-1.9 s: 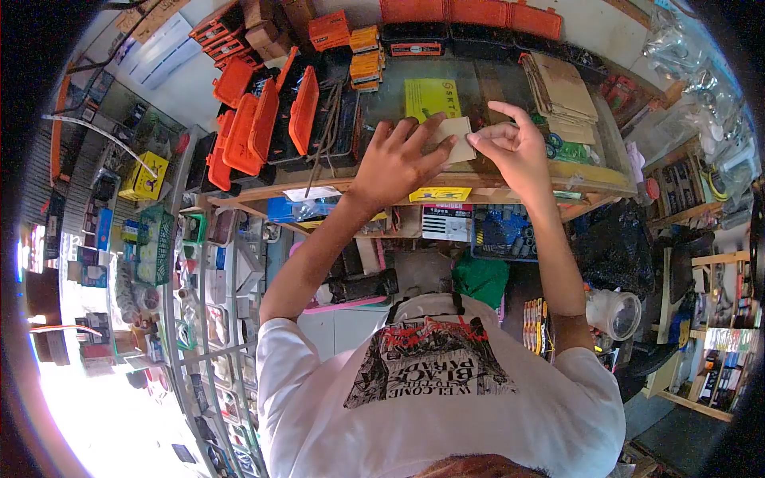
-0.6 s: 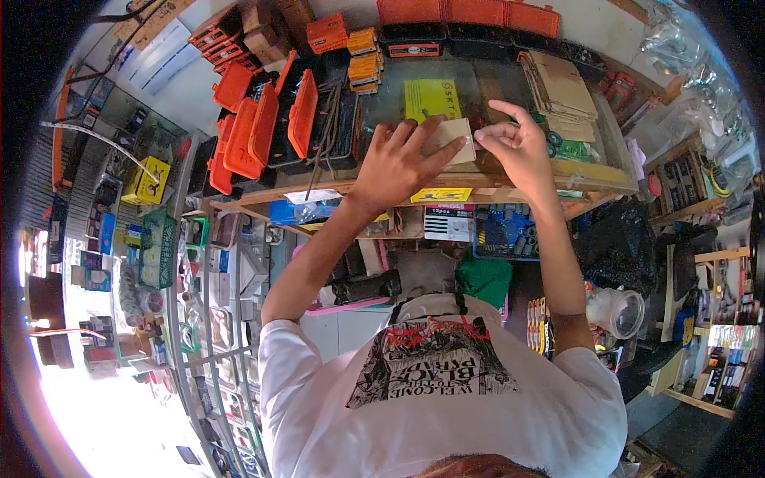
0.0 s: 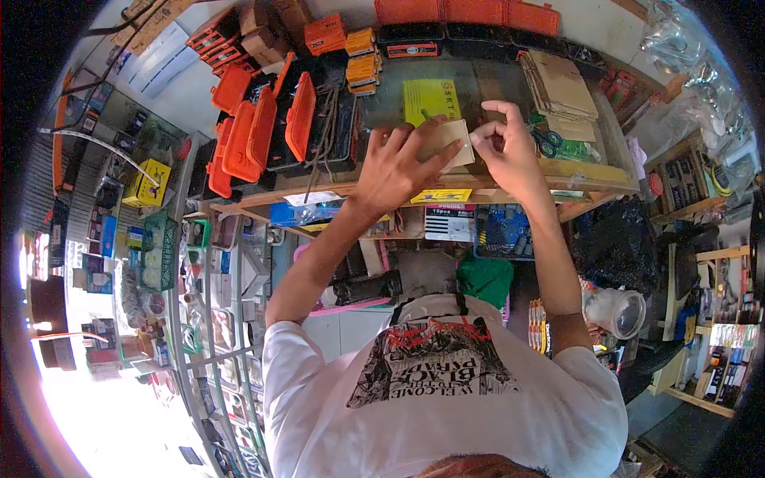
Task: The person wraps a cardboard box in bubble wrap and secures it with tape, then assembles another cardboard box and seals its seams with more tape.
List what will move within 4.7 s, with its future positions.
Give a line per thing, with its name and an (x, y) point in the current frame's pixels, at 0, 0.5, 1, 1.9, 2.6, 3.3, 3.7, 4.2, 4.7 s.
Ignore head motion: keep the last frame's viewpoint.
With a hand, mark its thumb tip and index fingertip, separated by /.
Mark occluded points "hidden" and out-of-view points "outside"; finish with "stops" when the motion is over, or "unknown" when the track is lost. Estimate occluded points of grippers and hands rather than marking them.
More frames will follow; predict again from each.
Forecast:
small brown cardboard box: (440, 146) (439, 141) (438, 137) (439, 158) (434, 180) (430, 177) (430, 180) (433, 122) (446, 142)
left hand: (436, 173)/(459, 143) (438, 165)/(462, 138) (434, 159)/(458, 132) (434, 197)/(479, 168) (431, 227)/(459, 207) (422, 214)/(463, 216) (424, 217)/(460, 201) (426, 166)/(403, 103) (424, 170)/(397, 104)
right hand: (471, 135)/(487, 107) (473, 135)/(485, 138) (486, 125)/(495, 132) (526, 155)/(527, 174) (492, 183)/(518, 201) (489, 184)/(517, 206) (486, 178)/(514, 197) (465, 183)/(482, 140) (483, 150)/(480, 118)

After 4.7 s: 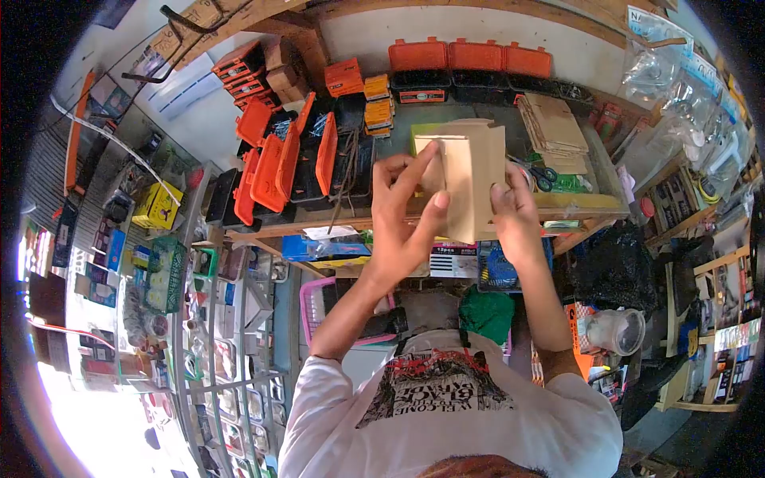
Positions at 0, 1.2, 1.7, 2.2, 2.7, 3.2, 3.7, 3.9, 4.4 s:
small brown cardboard box: (463, 179) (482, 244) (473, 236) (458, 264) (451, 263) (445, 265) (446, 267) (446, 265) (453, 256)
left hand: (448, 202)/(426, 146) (455, 283)/(456, 229) (455, 288)/(425, 220) (460, 327)/(438, 255) (456, 328)/(435, 260) (444, 327)/(420, 260) (450, 326)/(426, 262) (454, 323)/(431, 266) (454, 312)/(437, 247)
right hand: (492, 185)/(488, 158) (495, 218)/(462, 214) (532, 248)/(530, 188) (472, 309)/(460, 270) (463, 306)/(449, 267) (456, 306)/(443, 263) (458, 305)/(431, 275) (460, 306)/(428, 274) (472, 297)/(452, 234)

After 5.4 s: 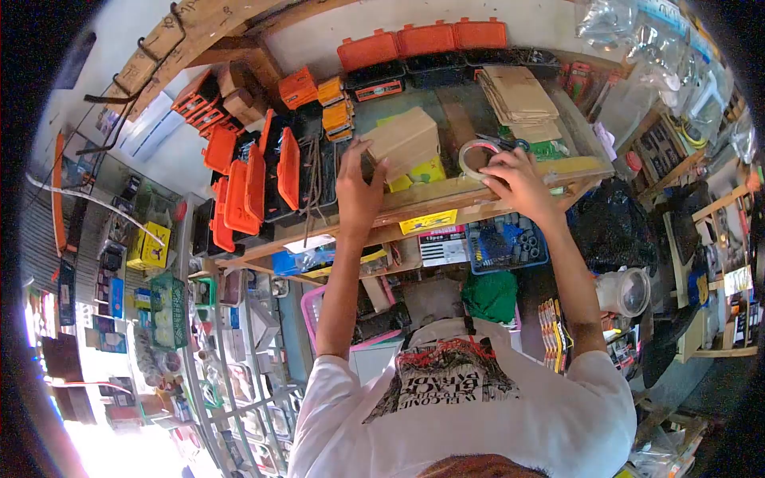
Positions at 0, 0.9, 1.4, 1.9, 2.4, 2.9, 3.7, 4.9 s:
roll of clear tape: (480, 159) (451, 229) (430, 346) (412, 361) (398, 374) (392, 375) (396, 373) (348, 365)
black-handled scissors: (507, 142) (507, 142) (507, 142) (489, 205) (462, 279) (433, 346) (419, 358) (515, 152)
left hand: (386, 162)/(370, 142) (430, 217)/(428, 208) (422, 331)/(421, 323) (404, 338)/(402, 333) (384, 357)/(388, 350) (376, 355)/(378, 354) (381, 362)/(382, 350) (340, 415)/(264, 322)
right hand: (489, 183)/(487, 170) (458, 253)/(461, 237) (436, 372)/(434, 363) (523, 150)/(521, 136) (517, 147)/(509, 126) (458, 363)/(448, 337) (434, 373)/(428, 361) (527, 161)/(531, 151)

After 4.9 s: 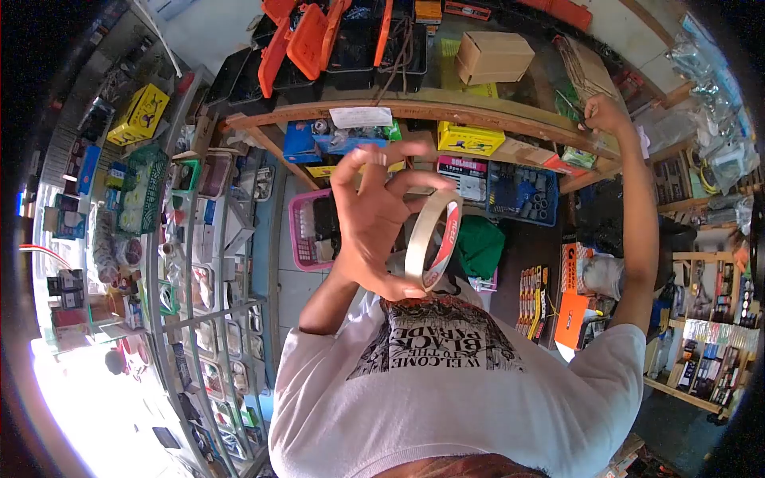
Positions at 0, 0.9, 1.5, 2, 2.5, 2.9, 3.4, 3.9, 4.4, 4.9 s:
roll of clear tape: (434, 240) (457, 204) (443, 196) (451, 191) (478, 164) (526, 154) (553, 129) (554, 116) (532, 103) (551, 92)
left hand: (427, 304)/(363, 140) (471, 263)/(418, 164) (471, 245)/(408, 157) (476, 234)/(418, 133) (499, 208)/(426, 120) (535, 203)/(477, 100) (552, 174)/(505, 82) (510, 128)/(496, 96) (479, 118)/(483, 110) (528, 133)/(527, 104)
right hand: (583, 124)/(589, 118) (487, 195)/(483, 143) (472, 170)/(518, 179) (497, 187)/(525, 204) (516, 235)/(529, 236) (575, 213)/(593, 194) (549, 177)/(556, 163) (571, 150)/(565, 136) (555, 126)/(545, 111) (548, 115)/(536, 92)

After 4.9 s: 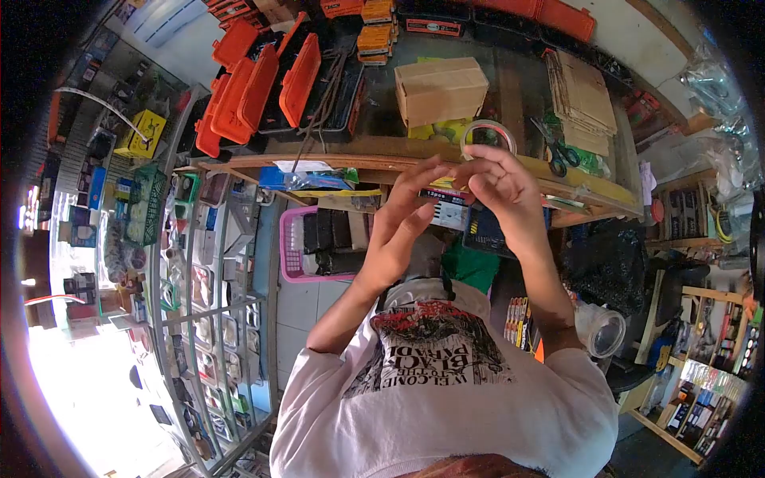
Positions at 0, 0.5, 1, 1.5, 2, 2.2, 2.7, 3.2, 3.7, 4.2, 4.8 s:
small brown cardboard box: (440, 91) (440, 91) (439, 93) (424, 85) (424, 86) (424, 86) (424, 86) (425, 86) (421, 95) stops
left hand: (432, 211)/(443, 169) (466, 201)/(466, 148) (495, 116)/(481, 63) (470, 106)/(459, 78) (470, 105)/(462, 67) (469, 104)/(461, 67) (466, 104)/(457, 84) (469, 106)/(459, 83) (449, 114)/(450, 91) (451, 112)/(444, 89) (449, 115)/(434, 92)
right hand: (470, 182)/(466, 146) (483, 155)/(492, 132) (512, 69)/(515, 56) (509, 77)/(498, 71) (509, 61)/(485, 66) (508, 61)/(484, 67) (493, 68)/(480, 69) (478, 87)/(482, 79) (462, 101)/(458, 90) (474, 98)/(461, 91) (473, 95)/(459, 88)

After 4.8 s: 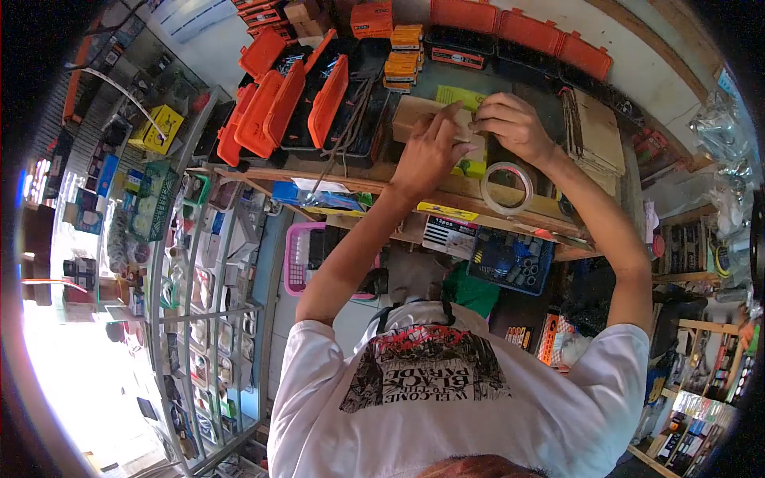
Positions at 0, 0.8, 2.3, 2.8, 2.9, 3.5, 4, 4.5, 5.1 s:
small brown cardboard box: (439, 128) (438, 127) (440, 127) (445, 127) (444, 127) (483, 123) (463, 135) (463, 125) (459, 126)
left hand: (469, 150)/(456, 127) (472, 148)/(460, 110) (470, 149)/(464, 118) (465, 147)/(474, 123) (460, 146)/(475, 120) (472, 139)/(445, 91) (460, 129)/(473, 114) (454, 139)/(460, 105) (450, 140)/(446, 98)
right hand: (493, 133)/(481, 125) (488, 133)/(483, 127) (511, 123)/(512, 113) (557, 188)/(560, 182) (553, 195)/(555, 189) (513, 159)/(527, 124) (480, 150)/(476, 134) (481, 170)/(476, 135) (476, 146)/(477, 104)

